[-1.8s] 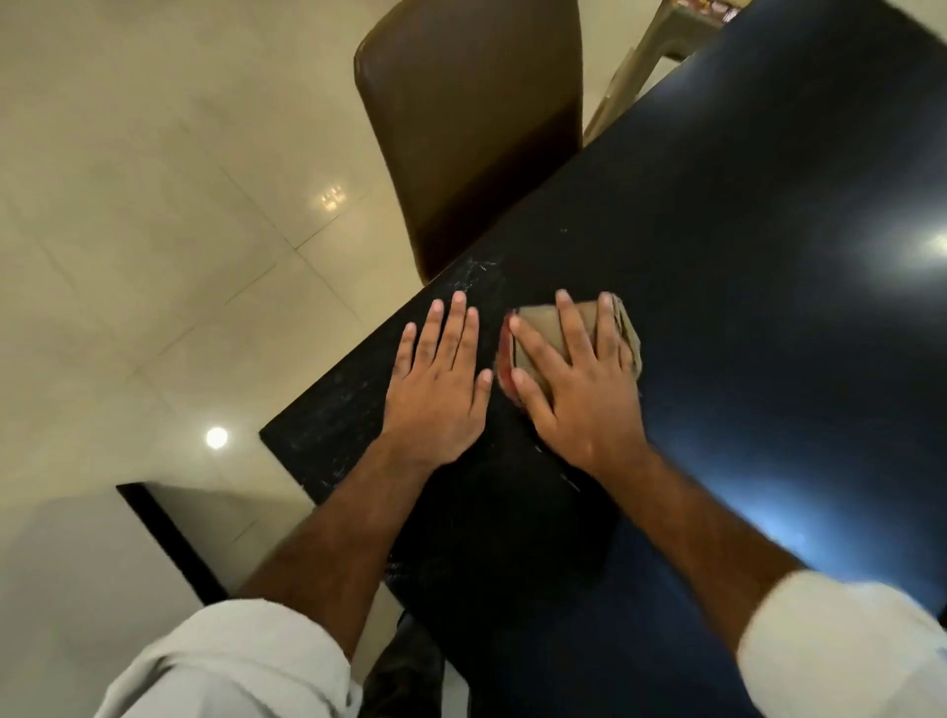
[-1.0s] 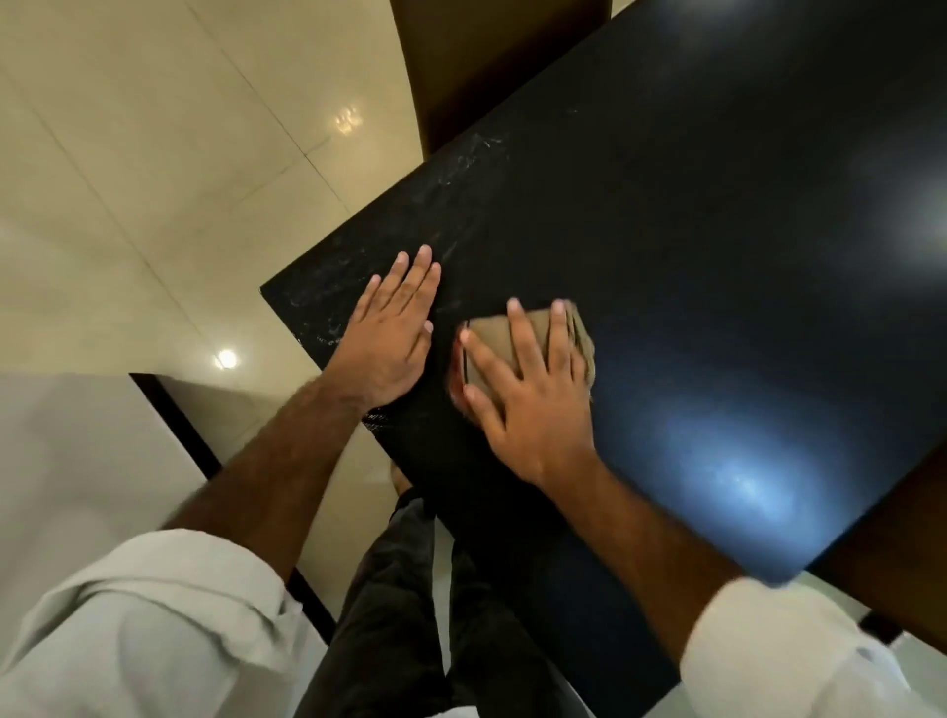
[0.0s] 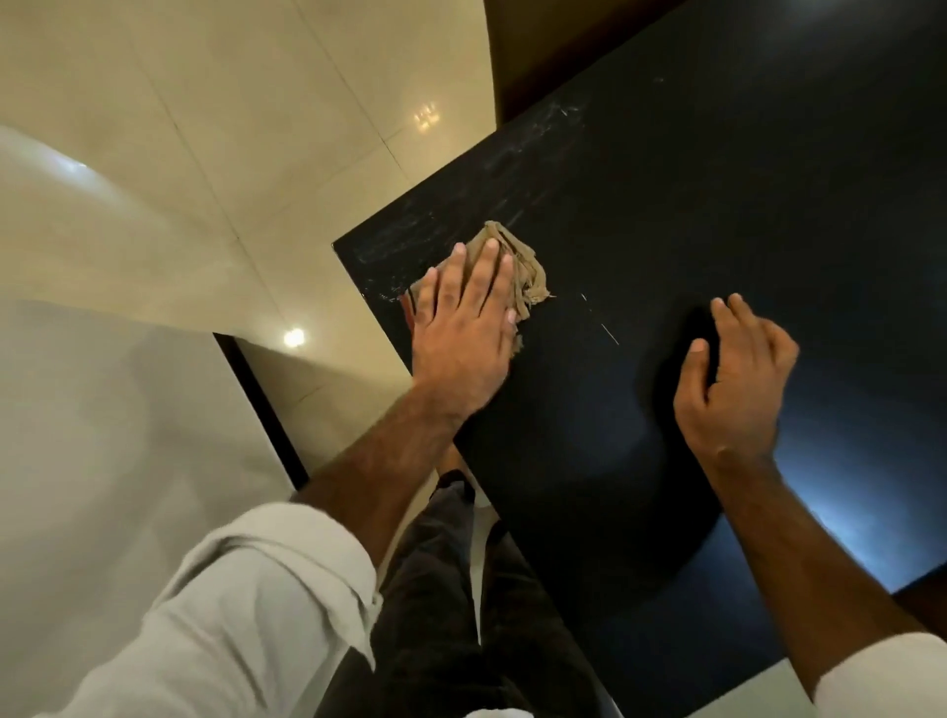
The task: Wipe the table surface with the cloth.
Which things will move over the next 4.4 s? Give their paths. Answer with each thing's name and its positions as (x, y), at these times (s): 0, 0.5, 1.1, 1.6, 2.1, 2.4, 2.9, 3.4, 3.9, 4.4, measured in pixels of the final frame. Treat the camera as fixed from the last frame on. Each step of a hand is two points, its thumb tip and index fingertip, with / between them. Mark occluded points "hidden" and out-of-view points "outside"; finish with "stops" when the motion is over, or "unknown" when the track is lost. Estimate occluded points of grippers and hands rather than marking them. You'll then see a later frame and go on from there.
brown cloth: (478, 289) (395, 249) (441, 259) (458, 262) (659, 99) (560, 141) (540, 324) (603, 512) (698, 657) outside
left hand: (512, 312)/(501, 253) (420, 266)/(408, 213) (465, 281)/(456, 222) (477, 293)/(479, 235) (684, 133)/(701, 76) (579, 175)/(599, 116) (554, 365)/(582, 315) (628, 561)/(646, 499) outside/(759, 680) outside
right hand: (705, 342)/(726, 304) (675, 342)/(696, 306) (592, 285)/(623, 227) (594, 285)/(636, 229) (597, 298)/(685, 237) (628, 297)/(709, 245) (697, 297)/(720, 257) (709, 569)/(741, 509) (735, 712)/(739, 681) outside

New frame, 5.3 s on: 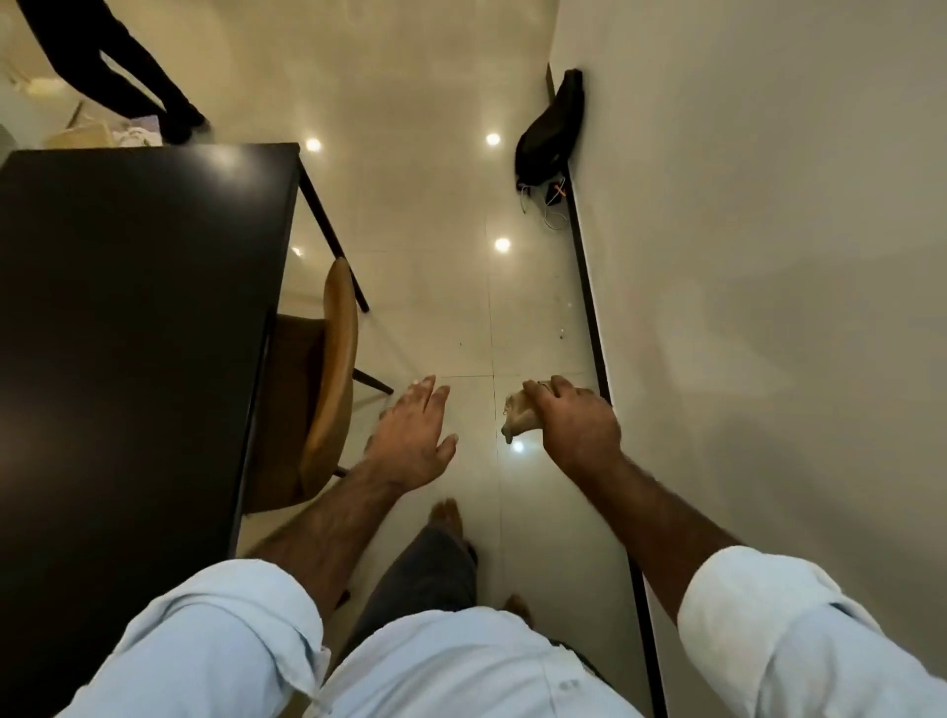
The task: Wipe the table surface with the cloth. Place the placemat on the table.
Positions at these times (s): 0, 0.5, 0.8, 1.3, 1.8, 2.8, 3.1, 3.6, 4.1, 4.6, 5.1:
brown cloth: (527, 412) (460, 168) (425, 75) outside outside (34, 121) (61, 147) (65, 145) (75, 148) (73, 150) (71, 135)
floral placemat: (133, 135) (133, 135) (133, 135) (133, 135) (133, 135) (133, 135) (133, 135) (133, 135) (94, 171) (92, 135) (53, 75)
left hand: (457, 433)/(443, 380) (413, 192)/(384, 142) (387, 114)/(352, 73) (322, 52)/(273, 27) (201, 38)/(147, 28) (65, 122)/(22, 136) (75, 142)/(51, 165) (67, 147)/(73, 161) (79, 153)/(82, 165) (78, 158)/(80, 168) (77, 143)/(82, 149)
right hand: (550, 423)/(531, 381) (476, 178)/(462, 149) (444, 76)/(425, 57) outside outside (45, 113)/(35, 114) (100, 151)/(73, 152) (54, 122)/(57, 127) (98, 125)/(114, 120) (93, 94)/(97, 101) (65, 44)/(70, 50)

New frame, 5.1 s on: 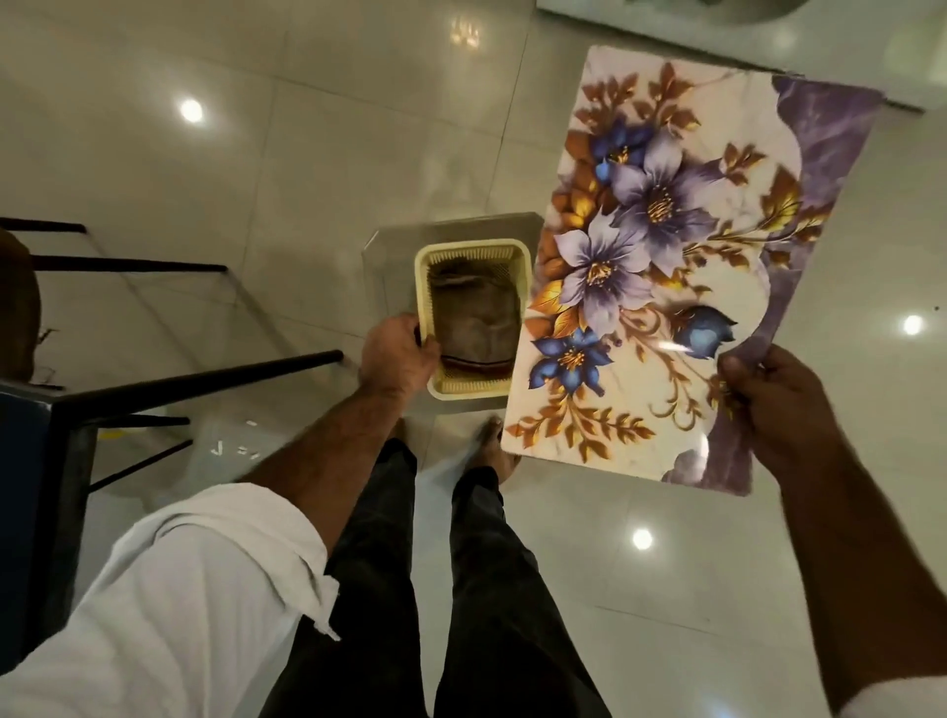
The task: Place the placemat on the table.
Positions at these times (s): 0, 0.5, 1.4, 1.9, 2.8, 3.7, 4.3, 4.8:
yellow plastic basket: (475, 318) (417, 283) hidden hidden hidden hidden hidden hidden
floral placemat: (673, 278) (571, 315) (382, 342) (273, 394) outside outside outside outside
left hand: (434, 336)/(428, 337) (408, 320)/(410, 329) (33, 577)/(100, 565) outside outside outside outside outside
right hand: (717, 358)/(717, 350) (677, 378)/(657, 379) (747, 512)/(693, 470) (633, 548)/(617, 515) outside outside outside outside

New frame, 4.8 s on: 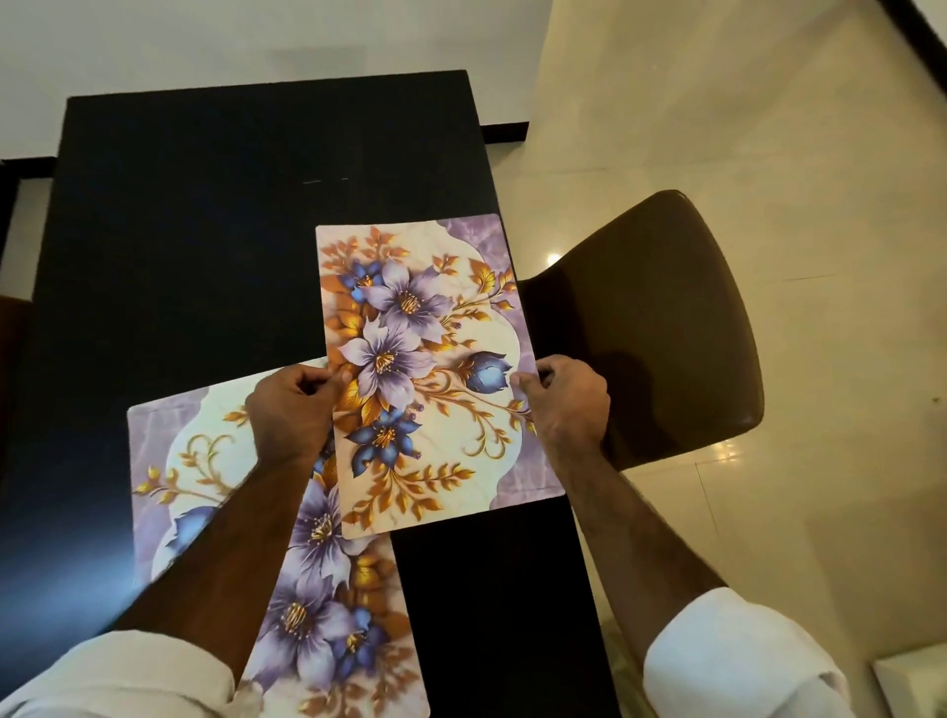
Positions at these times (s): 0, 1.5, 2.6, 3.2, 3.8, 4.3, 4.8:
floral placemat: (274, 555) (274, 555) (271, 558) (119, 534) (174, 416) stops
left hand: (341, 367)/(330, 376) (337, 365)/(318, 376) (136, 626)/(126, 645) outside outside stops
right hand: (518, 368)/(538, 369) (524, 370)/(542, 365) (330, 672)/(375, 625) (204, 579)/(198, 567) (232, 434)/(238, 428) (234, 428)/(256, 418) (232, 429)/(257, 422)

